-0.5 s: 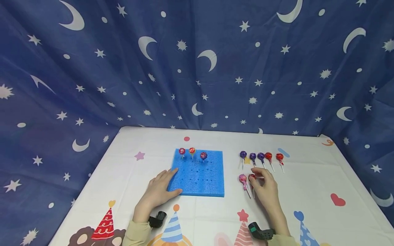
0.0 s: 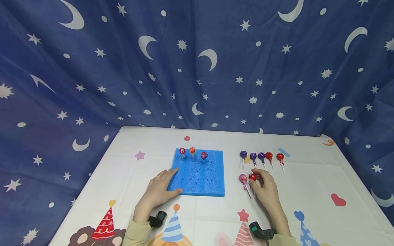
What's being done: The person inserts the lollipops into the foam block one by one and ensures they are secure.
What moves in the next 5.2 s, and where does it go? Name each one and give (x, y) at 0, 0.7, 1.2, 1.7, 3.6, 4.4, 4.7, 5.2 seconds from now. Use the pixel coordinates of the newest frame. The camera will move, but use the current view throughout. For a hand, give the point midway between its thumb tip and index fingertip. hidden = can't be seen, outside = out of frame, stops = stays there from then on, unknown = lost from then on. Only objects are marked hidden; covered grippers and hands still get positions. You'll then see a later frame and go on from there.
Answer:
red lollipop: (252, 178) (252, 178) (253, 178) (256, 176) (239, 162) (224, 157) (221, 155) (218, 153)
right hand: (251, 175) (250, 175) (251, 175) (253, 173) (238, 161) (222, 157) (219, 155) (216, 152)

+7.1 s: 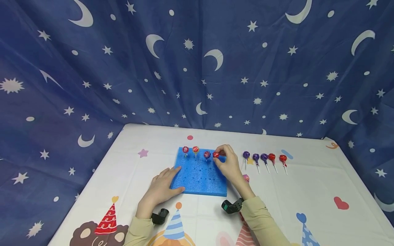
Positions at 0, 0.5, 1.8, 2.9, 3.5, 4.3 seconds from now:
right hand: (214, 155) (217, 155) (238, 172) (244, 177) stops

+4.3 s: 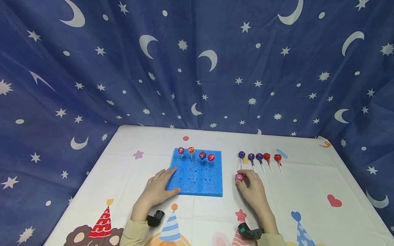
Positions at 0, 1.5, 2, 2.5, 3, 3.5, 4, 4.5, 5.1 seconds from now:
pink lollipop: (239, 178) (222, 174) (211, 169) (199, 166) (193, 165) (189, 162) (187, 162) (185, 162) (183, 162)
right hand: (236, 176) (219, 173) (208, 169) (196, 165) (189, 165) (185, 162) (183, 162) stops

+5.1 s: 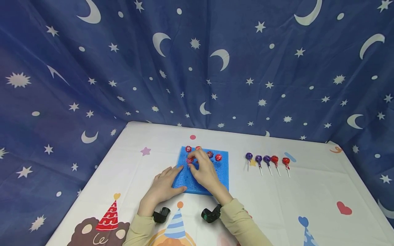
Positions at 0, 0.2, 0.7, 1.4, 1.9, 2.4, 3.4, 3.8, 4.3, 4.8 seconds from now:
right hand: (188, 161) (188, 161) (190, 163) (205, 170) (218, 167) (230, 163) (244, 157) (248, 152) stops

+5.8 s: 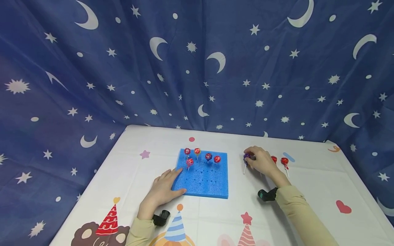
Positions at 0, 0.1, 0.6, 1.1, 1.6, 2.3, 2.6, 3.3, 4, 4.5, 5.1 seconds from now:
purple lollipop: (247, 157) (247, 157) (246, 158) (241, 162) (232, 164) (218, 165) (212, 165) (204, 163) (201, 163) (199, 163) (197, 164)
right hand: (244, 156) (244, 155) (243, 157) (238, 161) (229, 164) (215, 164) (209, 164) (201, 163) (197, 163) (195, 163) (195, 165)

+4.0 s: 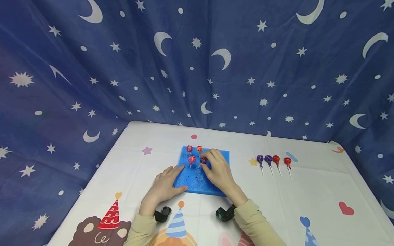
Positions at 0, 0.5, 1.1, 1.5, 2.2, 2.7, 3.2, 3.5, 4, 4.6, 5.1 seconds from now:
right hand: (200, 161) (198, 160) (197, 163) (199, 164) (211, 166) (228, 161) (247, 160) (255, 159) (262, 158) (259, 158) (258, 160)

